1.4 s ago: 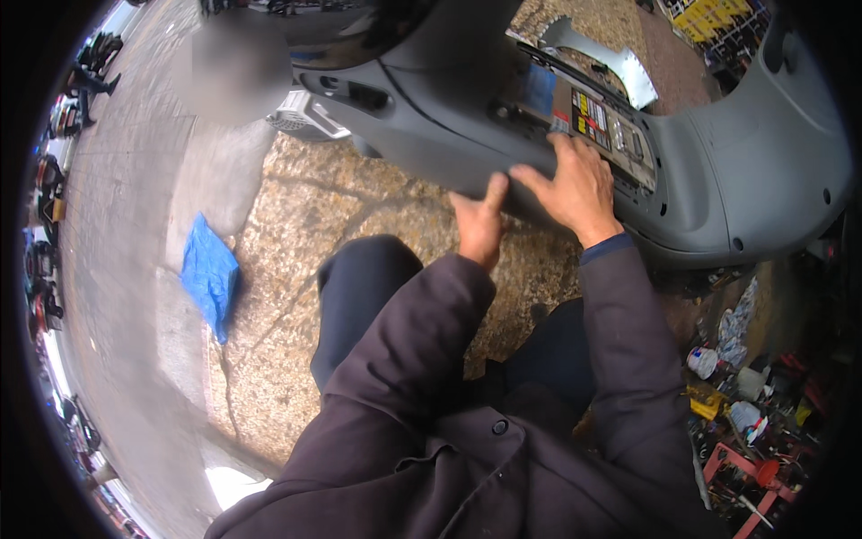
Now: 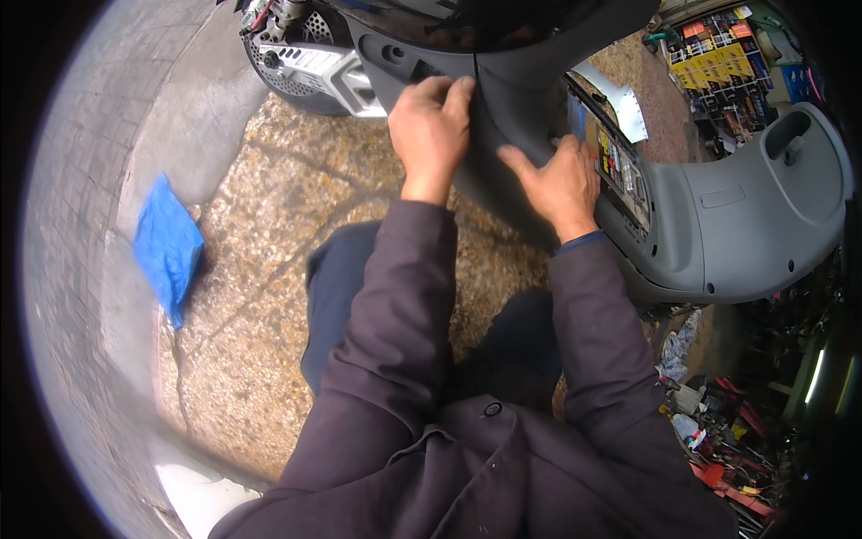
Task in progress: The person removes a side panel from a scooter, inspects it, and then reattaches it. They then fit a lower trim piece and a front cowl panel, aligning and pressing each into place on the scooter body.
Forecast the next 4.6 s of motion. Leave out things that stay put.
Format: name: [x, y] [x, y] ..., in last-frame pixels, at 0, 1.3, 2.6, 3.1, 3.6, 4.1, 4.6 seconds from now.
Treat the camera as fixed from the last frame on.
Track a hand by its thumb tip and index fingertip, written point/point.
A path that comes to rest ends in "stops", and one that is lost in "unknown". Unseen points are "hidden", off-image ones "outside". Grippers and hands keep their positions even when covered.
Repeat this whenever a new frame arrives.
long gray scooter side trim panel: [496, 189] [491, 182] [530, 235] [500, 194] [525, 163] [490, 185] [531, 200]
left hand: [465, 83]/[450, 86] [476, 60]/[464, 70] [443, 111]/[425, 109] [431, 118]/[424, 118] [419, 123]/[430, 127] [454, 121]/[428, 121] [409, 108]/[408, 109]
right hand: [500, 155]/[560, 148] [477, 96]/[550, 84] [371, 149]/[406, 139] [383, 135]/[407, 131] [345, 200]/[374, 189] [438, 90]/[463, 105] [471, 183]/[484, 180]

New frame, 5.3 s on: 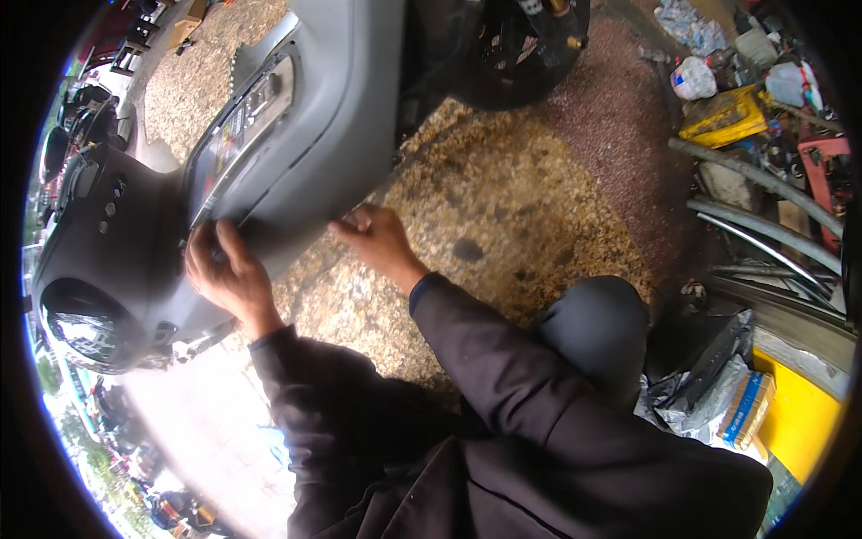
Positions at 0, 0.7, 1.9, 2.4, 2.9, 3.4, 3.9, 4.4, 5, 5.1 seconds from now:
long gray scooter side trim panel: [290, 216] [283, 229] [280, 220] [279, 229] [281, 227] [277, 229] [281, 231] [279, 238] [271, 243] [271, 244]
left hand: [222, 223]/[208, 224] [217, 216]/[202, 213] [213, 220]/[199, 216] [205, 221]/[189, 218] [204, 227]/[191, 223] [199, 230]/[187, 227] [201, 231]/[186, 221] [203, 230]/[187, 219] [198, 235]/[184, 225] [196, 235]/[181, 227]
right hand: [331, 225]/[344, 232] [357, 195]/[364, 182] [340, 198]/[365, 176] [339, 200]/[364, 180] [341, 174]/[353, 161] [335, 188]/[364, 157] [333, 200]/[382, 153] [333, 209]/[347, 192] [317, 213]/[335, 191] [319, 212]/[335, 190]

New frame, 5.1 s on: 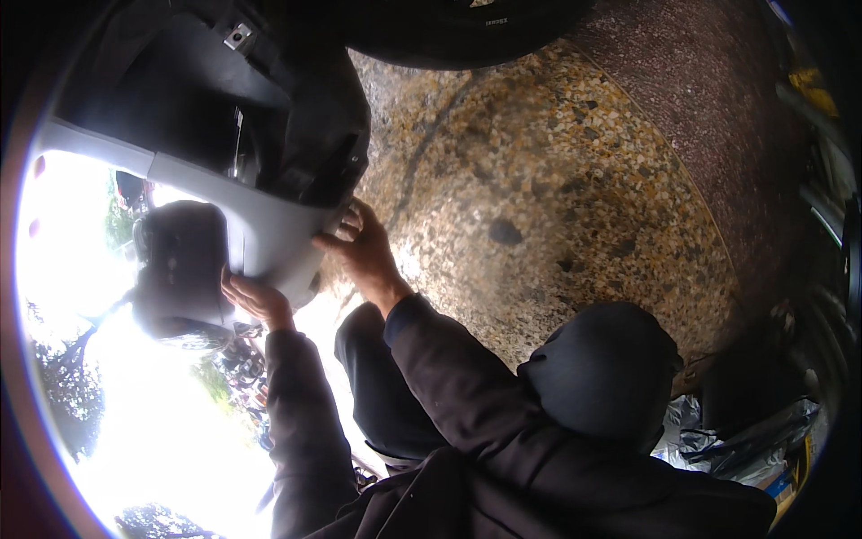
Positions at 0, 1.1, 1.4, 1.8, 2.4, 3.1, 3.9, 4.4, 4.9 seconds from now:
long gray scooter side trim panel: [290, 267] [291, 257] [291, 258] [295, 252] [290, 255] [284, 269] [286, 265] [285, 263] [306, 232]
left hand: [230, 278]/[225, 263] [241, 271]/[233, 257] [243, 266]/[233, 253] [247, 260]/[236, 248] [241, 261]/[230, 251] [244, 260]/[234, 251] [247, 262]/[234, 253] [303, 273]/[300, 274] [295, 286]/[304, 262]
right hand: [313, 241]/[342, 197] [314, 238]/[339, 199] [313, 238]/[344, 198] [325, 242]/[349, 217] [320, 226]/[352, 196] [305, 153]/[316, 158] [317, 159]/[325, 156] [345, 123]/[345, 115] [390, 56]/[379, 60]

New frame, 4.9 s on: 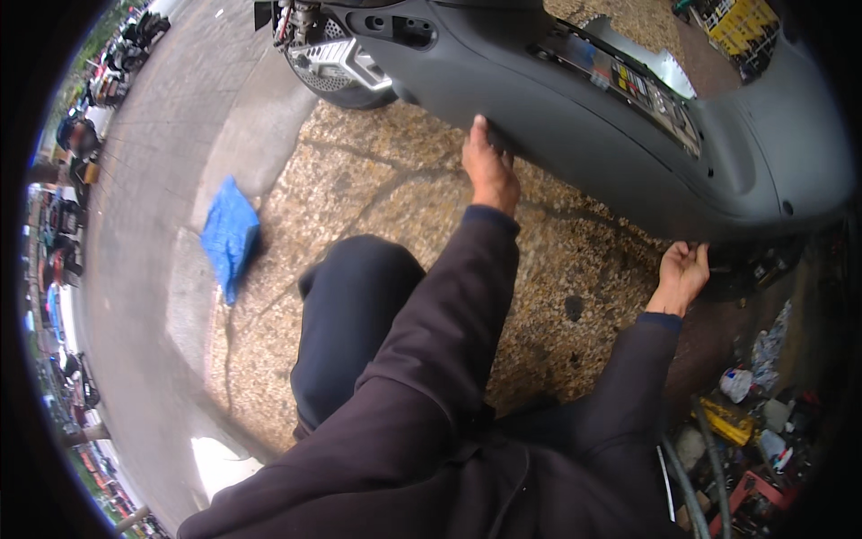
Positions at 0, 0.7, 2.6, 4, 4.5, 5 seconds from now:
long gray scooter side trim panel: [552, 137] [562, 137] [554, 126] [515, 127] [531, 137] [537, 128]
left hand: [476, 119]/[482, 117] [471, 129]/[490, 121] [475, 132]/[504, 123] [457, 116]/[475, 107] [449, 131]/[471, 118] [459, 134]/[485, 115]
right hand: [706, 242]/[706, 237] [639, 85]/[657, 82] [570, 41]/[589, 56] [534, 56]/[553, 71] [538, 57]/[560, 73] [560, 44]/[576, 59]

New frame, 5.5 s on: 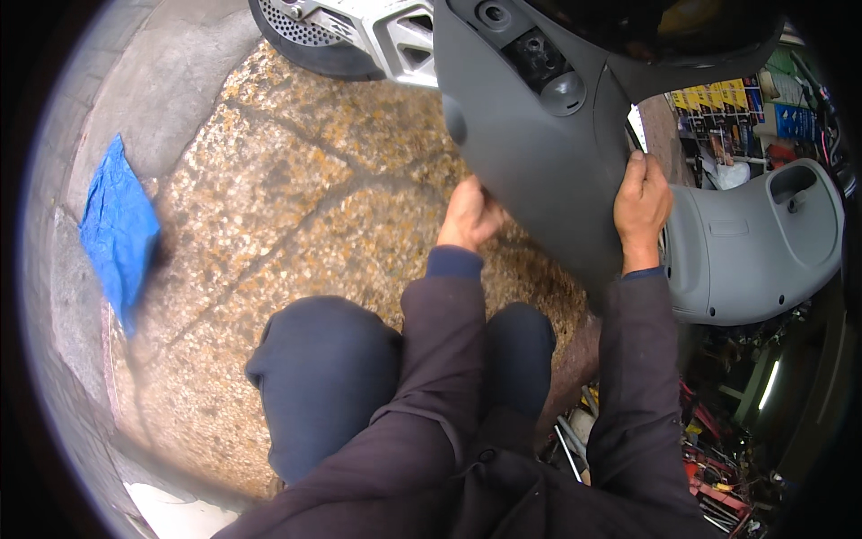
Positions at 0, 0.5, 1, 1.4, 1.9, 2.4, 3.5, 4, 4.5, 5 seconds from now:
long gray scooter side trim panel: [566, 202] [565, 196] [570, 200] [569, 198] [574, 199] [575, 199] [574, 195] [581, 193] [572, 192] [597, 217]
left hand: [485, 160]/[503, 159] [498, 153]/[503, 158] [493, 154]/[488, 155] [485, 158]/[493, 159] [480, 159]/[504, 148] [471, 160]/[488, 145] [468, 143]/[488, 131] [475, 139]/[490, 129] [444, 122]/[450, 115] [526, 173]/[517, 167]
right hand: [637, 153]/[632, 162] [633, 154]/[629, 167] [635, 149]/[630, 162] [633, 147]/[628, 159] [636, 147]/[630, 160] [637, 148]/[630, 161] [634, 154]/[630, 170] [627, 160]/[625, 165] [617, 159]/[618, 166] [658, 151]/[655, 154]

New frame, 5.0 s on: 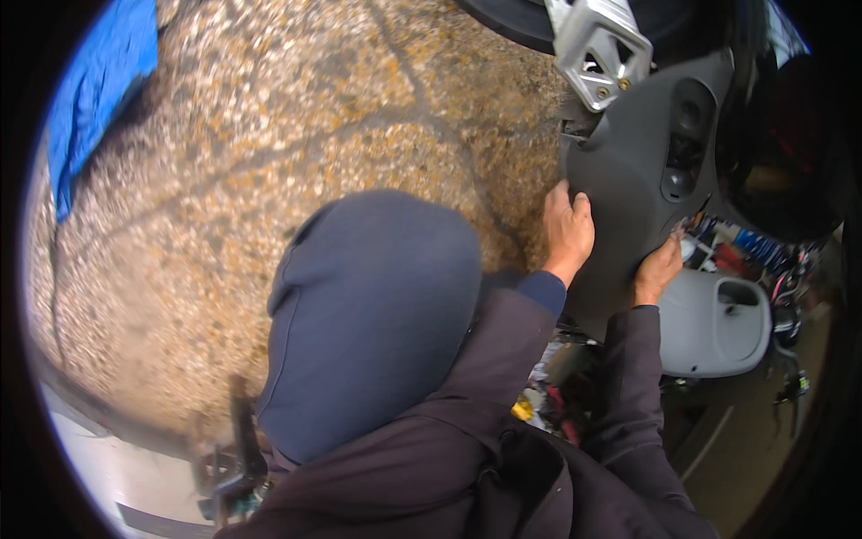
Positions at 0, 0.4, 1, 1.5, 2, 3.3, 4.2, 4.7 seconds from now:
long gray scooter side trim panel: [613, 256] [610, 253] [603, 251] [633, 303] [593, 279] [593, 266] stops
left hand: [579, 194]/[565, 180] [576, 193]/[565, 180] [557, 226]/[556, 221] [663, 291]/[667, 281] [610, 272]/[641, 258] [613, 280]/[641, 256] [611, 287]/[643, 262] [608, 292]/[645, 263]
right hand: [675, 233]/[666, 230] [673, 233]/[666, 229] [668, 230]/[661, 227] [581, 307]/[572, 301] [555, 289]/[546, 264] [549, 260]/[564, 232] [549, 262]/[552, 240] [548, 257]/[557, 236]

